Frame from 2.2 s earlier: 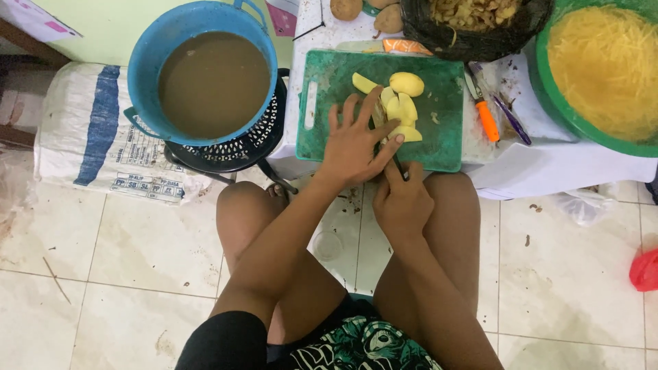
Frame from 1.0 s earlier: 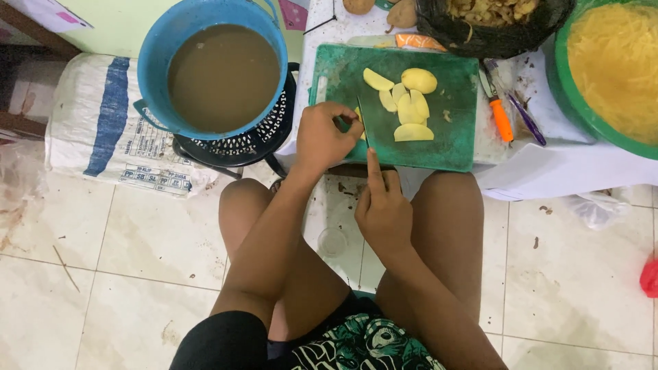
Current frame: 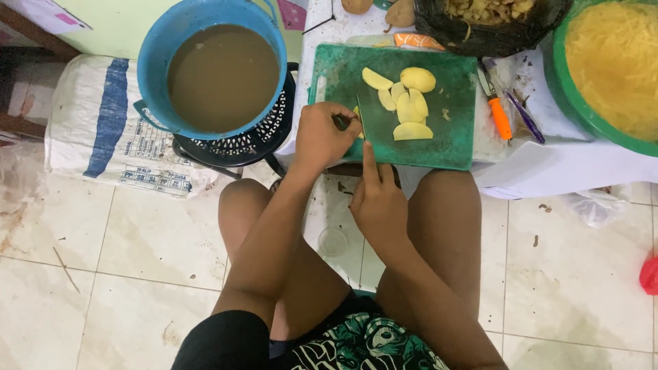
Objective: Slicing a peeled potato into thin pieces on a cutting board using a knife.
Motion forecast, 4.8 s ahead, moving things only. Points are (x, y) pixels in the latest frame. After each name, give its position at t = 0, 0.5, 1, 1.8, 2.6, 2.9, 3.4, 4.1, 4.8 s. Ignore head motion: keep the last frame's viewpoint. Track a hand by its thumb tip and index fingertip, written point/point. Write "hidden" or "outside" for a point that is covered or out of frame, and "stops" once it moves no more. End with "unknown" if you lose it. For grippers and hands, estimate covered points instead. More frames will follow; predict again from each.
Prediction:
black-handled knife: (365, 134) (364, 132) (364, 143) (386, 138) (404, 148) (391, 134) (367, 136) (365, 140) (364, 133)
left hand: (357, 120)/(354, 118) (354, 120)/(352, 117) (356, 119)/(353, 117) (354, 120)/(355, 117) (414, 127)/(410, 116) (355, 107)/(363, 99) (359, 121)/(358, 116) (356, 121)/(355, 119) (355, 122)/(353, 120)
right hand: (370, 176)/(368, 142) (368, 174)/(366, 138) (371, 186)/(367, 152) (398, 183)/(390, 152) (407, 176)/(398, 150) (396, 170)/(395, 138) (376, 180)/(373, 147) (373, 184)/(368, 150) (369, 176)/(366, 140)

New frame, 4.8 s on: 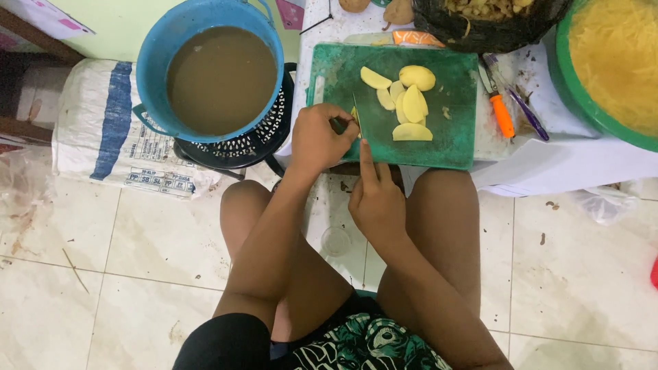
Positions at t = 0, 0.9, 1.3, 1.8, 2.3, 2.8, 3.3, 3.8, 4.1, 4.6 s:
black-handled knife: (361, 134) (359, 129) (368, 147) (400, 139) (406, 147) (372, 138) (363, 139) (361, 140) (360, 139) (358, 135)
left hand: (352, 122)/(351, 120) (352, 120)/(351, 120) (350, 120)/(349, 118) (382, 124)/(384, 112) (417, 129)/(414, 112) (349, 119)/(351, 113) stops
right hand: (367, 176)/(363, 141) (365, 172)/(361, 135) (381, 192)/(373, 160) (407, 175)/(394, 145) (409, 177)/(399, 152) (383, 179)/(380, 149) (373, 184)/(370, 150) (369, 185)/(364, 151) (367, 186)/(363, 148) (364, 178)/(360, 141)

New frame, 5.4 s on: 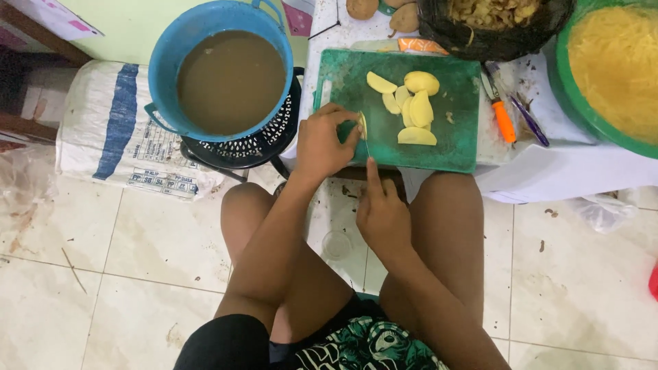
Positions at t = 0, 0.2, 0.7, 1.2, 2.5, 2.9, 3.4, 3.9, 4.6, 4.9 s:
black-handled knife: (368, 151) (384, 158) (418, 145) (417, 149) (369, 141) (368, 142) (365, 141) (364, 138) (372, 157) (374, 153)
left hand: (359, 127)/(360, 119) (357, 126)/(358, 117) (404, 135)/(407, 113) (421, 127)/(430, 103) (354, 122)/(357, 122) (354, 122)/(358, 122) (354, 123)/(357, 123) (355, 123)/(356, 122) (357, 129)/(362, 122) (356, 129)/(366, 117)
right hand: (374, 194)/(371, 160) (395, 200)/(389, 169) (423, 181)/(413, 152) (419, 177)/(411, 149) (379, 185)/(376, 153) (376, 185)/(371, 151) (370, 186)/(368, 151) (367, 179)/(367, 144) (383, 197)/(378, 165) (389, 191)/(378, 161)

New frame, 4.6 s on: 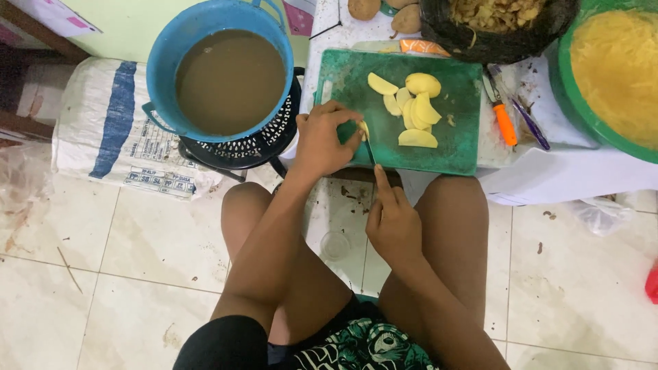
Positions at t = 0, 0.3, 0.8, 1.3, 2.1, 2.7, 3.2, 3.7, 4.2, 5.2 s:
black-handled knife: (372, 158) (373, 154) (407, 145) (418, 153) (402, 143) (380, 149) (377, 142) (372, 140) (369, 137) (393, 150)
left hand: (357, 131)/(362, 123) (356, 131)/(366, 118) (367, 126)/(378, 107) (415, 136)/(415, 119) (360, 130)/(365, 127) (360, 123)/(359, 122) (363, 122)/(362, 121) (362, 125)/(364, 126) (360, 124)/(362, 124) (359, 124)/(356, 116)
right hand: (383, 199)/(378, 167) (389, 194)/(377, 163) (420, 187)/(411, 158) (424, 182)/(409, 158) (409, 178)/(406, 149) (386, 180)/(389, 146) (381, 180)/(384, 146) (376, 186)/(378, 150) (374, 184)/(373, 147) (406, 187)/(394, 156)

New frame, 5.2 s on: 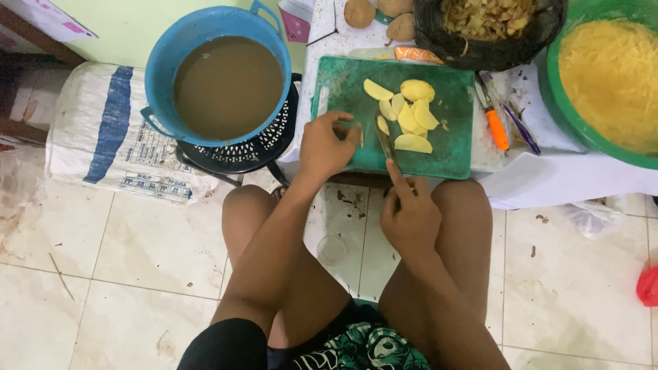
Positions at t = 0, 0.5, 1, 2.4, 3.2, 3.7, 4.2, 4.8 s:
black-handled knife: (389, 154) (395, 145) (411, 126) (481, 114) (469, 152) (451, 141) (443, 117) (400, 139)
small peeled potato wedge: (361, 137) (370, 114) (388, 103) hidden hidden hidden hidden hidden
large peeled potato piece: (417, 90) (417, 90) (417, 90) (417, 90) (424, 78) (384, 41) (352, 115) (359, 125)
pile of thin potato slices: (413, 117) (413, 117) (417, 113) (415, 117) (412, 120) (407, 105) (410, 89) (410, 88)
left hand: (356, 129)/(353, 121) (361, 112)/(365, 105) (393, 105)/(390, 90) (406, 89)/(419, 70) (398, 87)/(434, 65) (379, 54)/(376, 14) (347, 122)/(354, 100) (364, 138)/(357, 116)
right hand: (402, 190)/(390, 160) (406, 176)/(390, 147) (426, 147)/(401, 129) (490, 142)/(488, 118) (484, 165)/(483, 150) (465, 149)/(461, 136) (461, 128)/(459, 118) (413, 153)/(410, 144)

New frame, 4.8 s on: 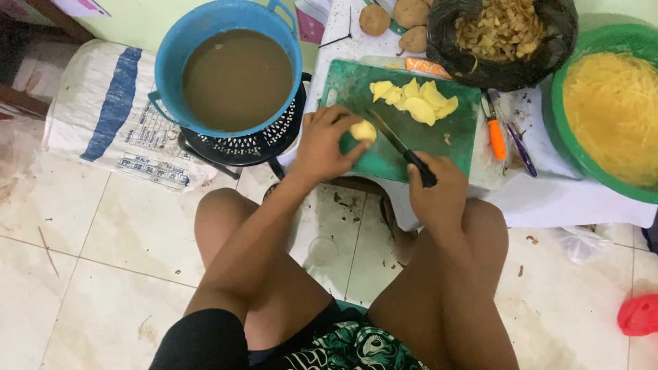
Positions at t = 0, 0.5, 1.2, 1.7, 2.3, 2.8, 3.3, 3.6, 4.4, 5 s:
black-handled knife: (402, 149) (421, 154) (427, 162) (396, 159) (389, 155) (386, 152) (386, 152) (385, 151) (386, 157) (382, 150)
large peeled potato piece: (363, 131) (372, 135) (370, 143) (377, 143) (377, 140) stops
thick peeled potato wedge: hidden (387, 140) (394, 115) (395, 109) stops
left hand: (367, 144)/(363, 122) (379, 143)/(391, 114) (365, 130)/(376, 134) (371, 143)/(375, 137) (375, 136)/(374, 141) stops
right hand: (414, 164)/(412, 154) (431, 170)/(430, 162) (442, 176)/(441, 169) (401, 186)/(403, 164) (391, 187)/(395, 159) (392, 194)/(391, 161) (391, 197)/(390, 163) (391, 194)/(389, 163) (392, 201)/(390, 167) (385, 193)/(385, 160)

